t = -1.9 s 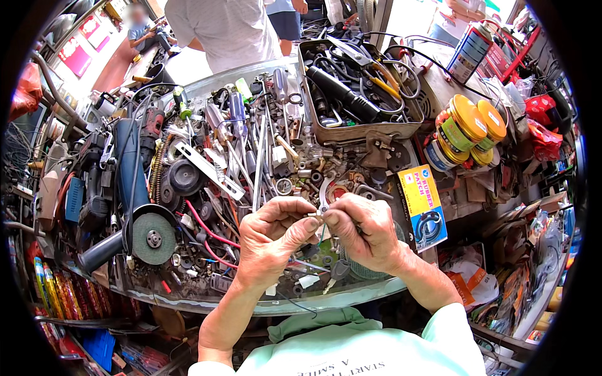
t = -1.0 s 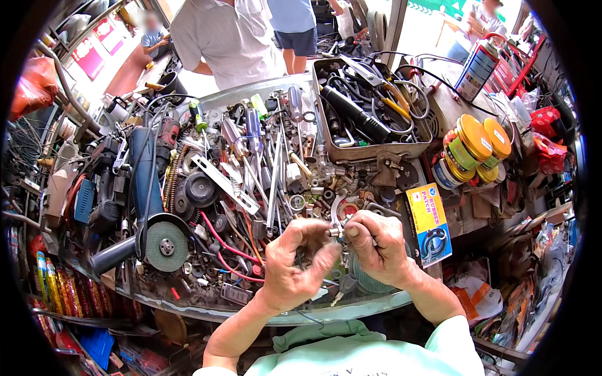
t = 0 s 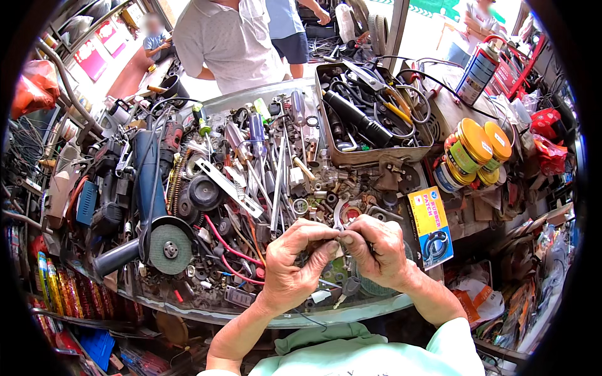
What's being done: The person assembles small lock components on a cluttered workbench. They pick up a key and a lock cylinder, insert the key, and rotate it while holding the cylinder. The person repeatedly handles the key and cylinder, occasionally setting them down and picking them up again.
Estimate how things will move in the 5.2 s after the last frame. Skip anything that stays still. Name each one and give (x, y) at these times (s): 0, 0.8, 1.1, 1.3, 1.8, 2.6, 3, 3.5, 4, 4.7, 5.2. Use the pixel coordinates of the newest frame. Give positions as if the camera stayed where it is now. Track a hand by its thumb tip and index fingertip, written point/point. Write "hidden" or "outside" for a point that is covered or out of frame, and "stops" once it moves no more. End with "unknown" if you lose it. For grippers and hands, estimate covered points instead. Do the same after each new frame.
small brass lock cylinder: (339, 236) (331, 236) (332, 235) (336, 238) (319, 237) (327, 234) (333, 234) (305, 174) (214, 70) (214, 88) hidden
small thin metal key: hidden hidden hidden hidden hidden hidden hidden hidden (220, 65) (234, 81) hidden
left hand: (331, 246)/(334, 234) (326, 237)/(323, 228) (324, 235)/(323, 226) (325, 237)/(323, 228) (313, 235)/(311, 233) (320, 231)/(319, 226) (327, 235)/(325, 225) (294, 178)/(301, 175) (199, 78)/(202, 70) (222, 105)/(203, 87) (323, 82)/(303, 68)
right hand: (344, 238)/(348, 235) (339, 240)/(344, 227) (339, 239)/(344, 226) (339, 241)/(344, 229) (332, 241)/(335, 229) (335, 239)/(341, 233) (339, 236)/(345, 232) (309, 176)/(314, 171) (236, 35)/(244, 68) (225, 44)/(258, 115) (353, 66)/(353, 92)

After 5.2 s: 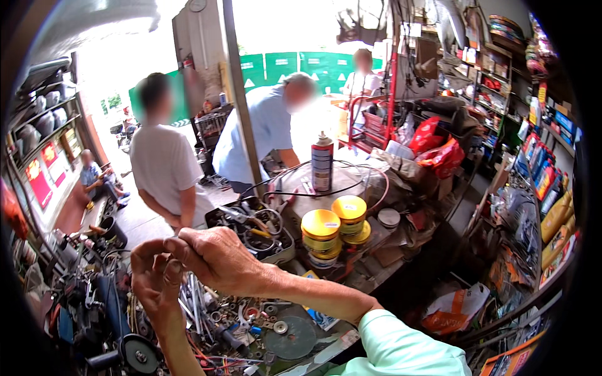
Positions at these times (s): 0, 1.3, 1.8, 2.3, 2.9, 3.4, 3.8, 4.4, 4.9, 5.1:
small brass lock cylinder: hidden (232, 275) (240, 283) (221, 303) (228, 309) (229, 309) (230, 310) (232, 311) (241, 316) (240, 316)
small thin metal key: hidden hidden hidden (226, 300) (232, 307) (235, 306) (237, 309) (237, 309) (244, 314) (242, 313)
left hand: (165, 258)/(161, 250) (220, 264)/(225, 260) (236, 290)/(231, 281) (221, 308)/(217, 302) (227, 313)/(224, 307) (230, 314)/(225, 309) (230, 314)/(225, 309) (231, 315)/(227, 310) (244, 318)/(234, 310) (238, 317)/(234, 309)
right hand: (174, 247)/(187, 252) (241, 276)/(251, 278) (247, 285)/(246, 278) (225, 297)/(228, 293) (233, 306)/(235, 302) (235, 303)/(237, 302) (236, 308)/(237, 306) (234, 305)/(242, 312) (243, 309)/(245, 308) (244, 311)/(246, 310)

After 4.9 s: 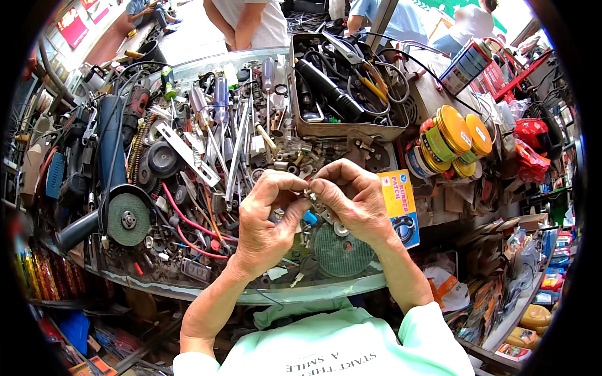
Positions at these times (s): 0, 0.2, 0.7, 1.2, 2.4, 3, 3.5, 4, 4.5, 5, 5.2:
small brass lock cylinder: (308, 194) (305, 193) (311, 198) (302, 200) (305, 195) (304, 203) (301, 201) (305, 203) (309, 198) (281, 181) hidden
small thin metal key: (312, 192) (310, 189) hidden hidden hidden (309, 201) (307, 200) (310, 201) (315, 198) (340, 174) (342, 163)
left hand: (311, 199)/(302, 182) (303, 195)/(300, 179) (305, 196)/(301, 174) (299, 196)/(299, 176) (311, 201)/(300, 169) (299, 193)/(307, 186) (296, 192)/(301, 186) (302, 197)/(305, 184) (304, 196)/(304, 183) (288, 188)/(282, 176) (292, 197)/(294, 183)
right hand: (316, 186)/(315, 183) (316, 189)/(315, 185) (316, 194)/(316, 192) (313, 199)/(314, 197) (316, 196)/(318, 196) (315, 196)/(316, 199) (314, 197)/(315, 200) (317, 199)/(318, 197) (321, 195)/(322, 193) (351, 171)/(350, 171) (350, 171)/(351, 163)

